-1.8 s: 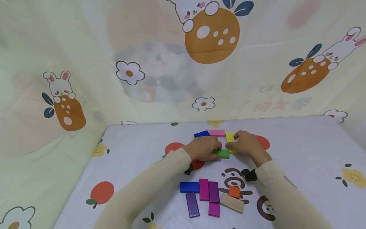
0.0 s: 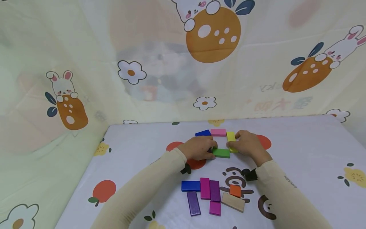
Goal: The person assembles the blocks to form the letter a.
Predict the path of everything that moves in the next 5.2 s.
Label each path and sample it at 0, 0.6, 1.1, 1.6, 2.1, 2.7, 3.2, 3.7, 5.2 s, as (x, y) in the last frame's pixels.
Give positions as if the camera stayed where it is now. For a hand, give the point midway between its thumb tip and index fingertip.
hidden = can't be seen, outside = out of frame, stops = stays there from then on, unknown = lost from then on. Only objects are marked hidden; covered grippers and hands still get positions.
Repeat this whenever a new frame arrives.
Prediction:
small orange block: (236, 191) (236, 191) (236, 191) (236, 191) (235, 189) (238, 169) (237, 157) (236, 157) (235, 155)
left hand: (220, 154) (221, 154) (221, 155) (212, 151) (208, 155) (203, 157) (201, 168) (201, 168) (200, 174)
right hand: (237, 141) (237, 141) (237, 140) (239, 166) (238, 187) (242, 171) (241, 159) (242, 157) (241, 156)

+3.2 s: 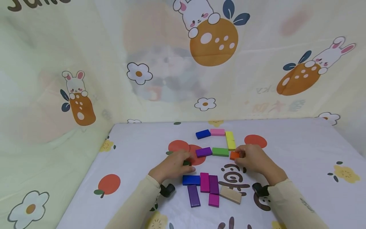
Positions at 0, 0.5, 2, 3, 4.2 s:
blue rectangular block: (192, 180) (192, 180) (192, 181) (193, 179) (191, 169)
left hand: (201, 164) (201, 164) (200, 170) (200, 176) (197, 169)
right hand: (239, 156) (239, 155) (238, 153) (226, 166) (207, 179)

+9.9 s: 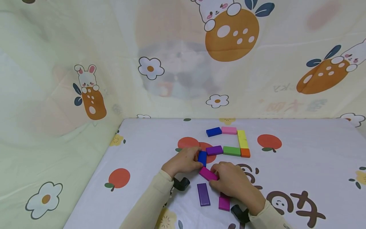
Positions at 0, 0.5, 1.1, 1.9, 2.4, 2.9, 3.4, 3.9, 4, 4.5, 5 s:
plum purple rectangular block: (223, 182) (223, 182) (223, 182) (229, 194) (231, 201) (226, 198) (230, 188) (232, 185) stops
left hand: (208, 156) (208, 156) (207, 155) (211, 173) stops
right hand: (215, 176) (217, 178) (220, 177) (228, 186) (232, 194) (229, 196) (232, 188) (233, 185) (233, 185) stops

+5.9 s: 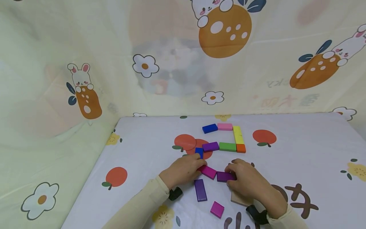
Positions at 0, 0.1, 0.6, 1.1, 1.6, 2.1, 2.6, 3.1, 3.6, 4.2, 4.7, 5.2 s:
dark violet rectangular block: (201, 190) (201, 190) (201, 190) (201, 190) (201, 190) (201, 190) (211, 181) (234, 169) (240, 163) (242, 162) stops
left hand: (209, 168) (209, 168) (208, 168) (208, 168) (209, 166) (209, 188) (219, 179) (242, 167) (243, 162) (239, 168) (240, 167) (242, 165)
right hand: (229, 177) (229, 177) (229, 177) (230, 176) (229, 176) (231, 174) (232, 178) (242, 167) (246, 165) (248, 163) stops

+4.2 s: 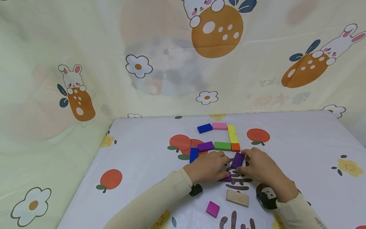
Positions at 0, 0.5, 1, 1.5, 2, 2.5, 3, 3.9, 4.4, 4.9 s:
small magenta square block: (213, 209) (213, 209) (213, 209) (213, 209) (213, 209) (213, 209) (213, 209) (213, 209) (213, 208) (218, 197)
right hand: (243, 162) (242, 161) (242, 160) (241, 161) (241, 160) (241, 160) (242, 161) (234, 184) (218, 208) (223, 198)

